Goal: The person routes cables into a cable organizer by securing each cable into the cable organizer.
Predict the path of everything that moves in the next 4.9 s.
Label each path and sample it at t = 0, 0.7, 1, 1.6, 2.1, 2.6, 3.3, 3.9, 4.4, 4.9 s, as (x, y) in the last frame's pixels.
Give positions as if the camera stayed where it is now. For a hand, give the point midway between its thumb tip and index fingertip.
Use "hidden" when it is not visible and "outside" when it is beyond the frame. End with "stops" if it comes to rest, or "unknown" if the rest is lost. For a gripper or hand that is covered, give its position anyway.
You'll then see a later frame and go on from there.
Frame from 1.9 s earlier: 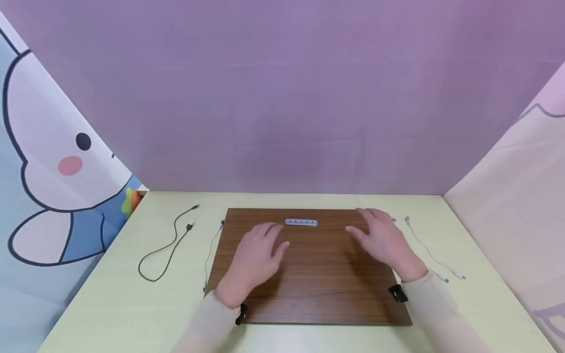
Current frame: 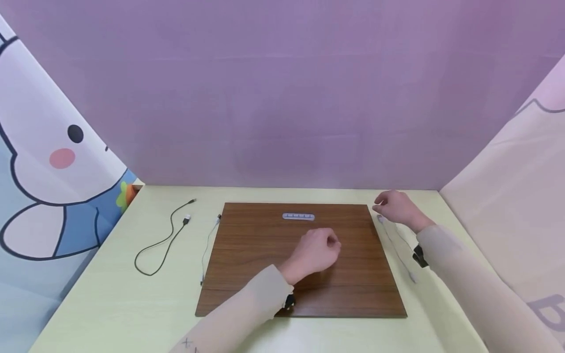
short white USB cable: (395, 248) (395, 248) (393, 248) (395, 249) (388, 249) (387, 245) (374, 240) (365, 240) (357, 238) (350, 238)
left hand: (338, 245) (357, 252) (359, 254) (367, 257) (370, 254) (388, 249) (375, 251) (363, 253) (353, 253) (346, 255)
right hand: (373, 205) (380, 218) (379, 220) (380, 220) (378, 218) (377, 217) (368, 211) (359, 209) (351, 206) (343, 206)

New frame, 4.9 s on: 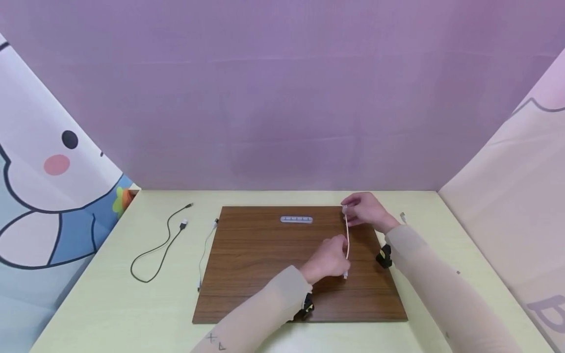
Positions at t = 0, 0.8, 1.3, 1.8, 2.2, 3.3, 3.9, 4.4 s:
short white USB cable: (348, 241) (335, 239) (329, 236) (320, 236) (313, 234) (301, 228) stops
left hand: (345, 258) (333, 259) (326, 257) (317, 256) (310, 256) (300, 249) stops
right hand: (341, 208) (329, 206) (323, 202) (314, 200) (308, 199) (296, 198) (293, 200) (293, 204)

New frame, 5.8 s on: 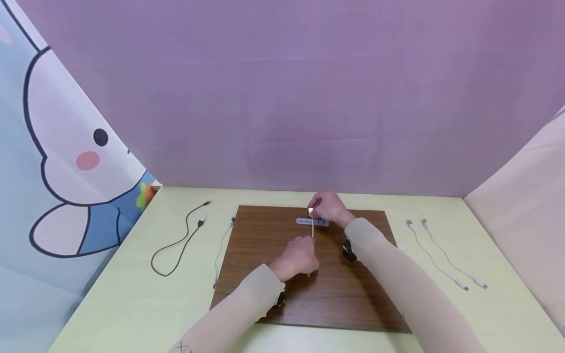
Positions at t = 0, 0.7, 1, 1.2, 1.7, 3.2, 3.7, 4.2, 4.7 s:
left hand: (312, 256) (312, 261) (312, 263) (313, 266) (313, 268) stops
right hand: (308, 211) (308, 211) (309, 211) (308, 212) (308, 212) (352, 210) (385, 207) (406, 215) (411, 225)

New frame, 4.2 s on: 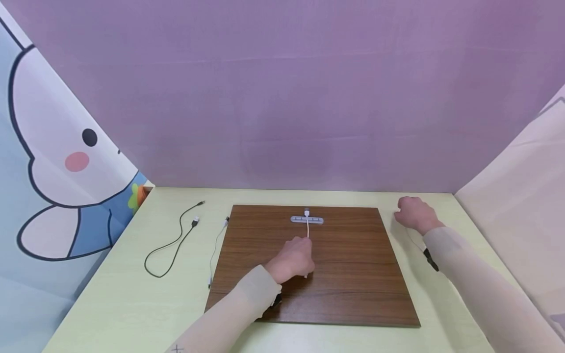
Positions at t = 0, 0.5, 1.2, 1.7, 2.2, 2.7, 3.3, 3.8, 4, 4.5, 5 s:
short white USB cable: (418, 246) (417, 245) (411, 247) (404, 248) (395, 247) (388, 243) (370, 238) (352, 238) (345, 235) (334, 233) (327, 229)
left hand: (305, 267) (305, 267) (305, 267) (304, 264) (306, 262) (320, 251) (344, 257) (352, 255) (352, 256) (337, 253) (328, 249)
right hand: (399, 212) (404, 221) (387, 215) (384, 212) (380, 209) (373, 206) (355, 202) (340, 201) (334, 200) (329, 197) (325, 189)

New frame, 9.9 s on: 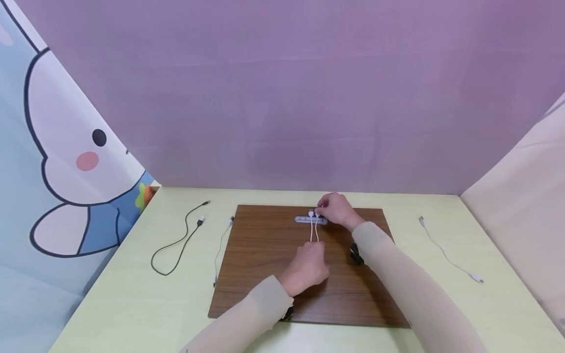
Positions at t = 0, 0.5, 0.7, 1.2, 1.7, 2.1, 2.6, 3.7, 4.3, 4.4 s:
short white USB cable: (445, 255) (445, 255) (445, 255) (445, 255) (439, 248) (435, 244) (430, 239) (417, 245) (406, 242) (402, 241)
right hand: (315, 209) (334, 215) (344, 216) (366, 214) (392, 204) (409, 210) (419, 218) (396, 210) (388, 209) (386, 208)

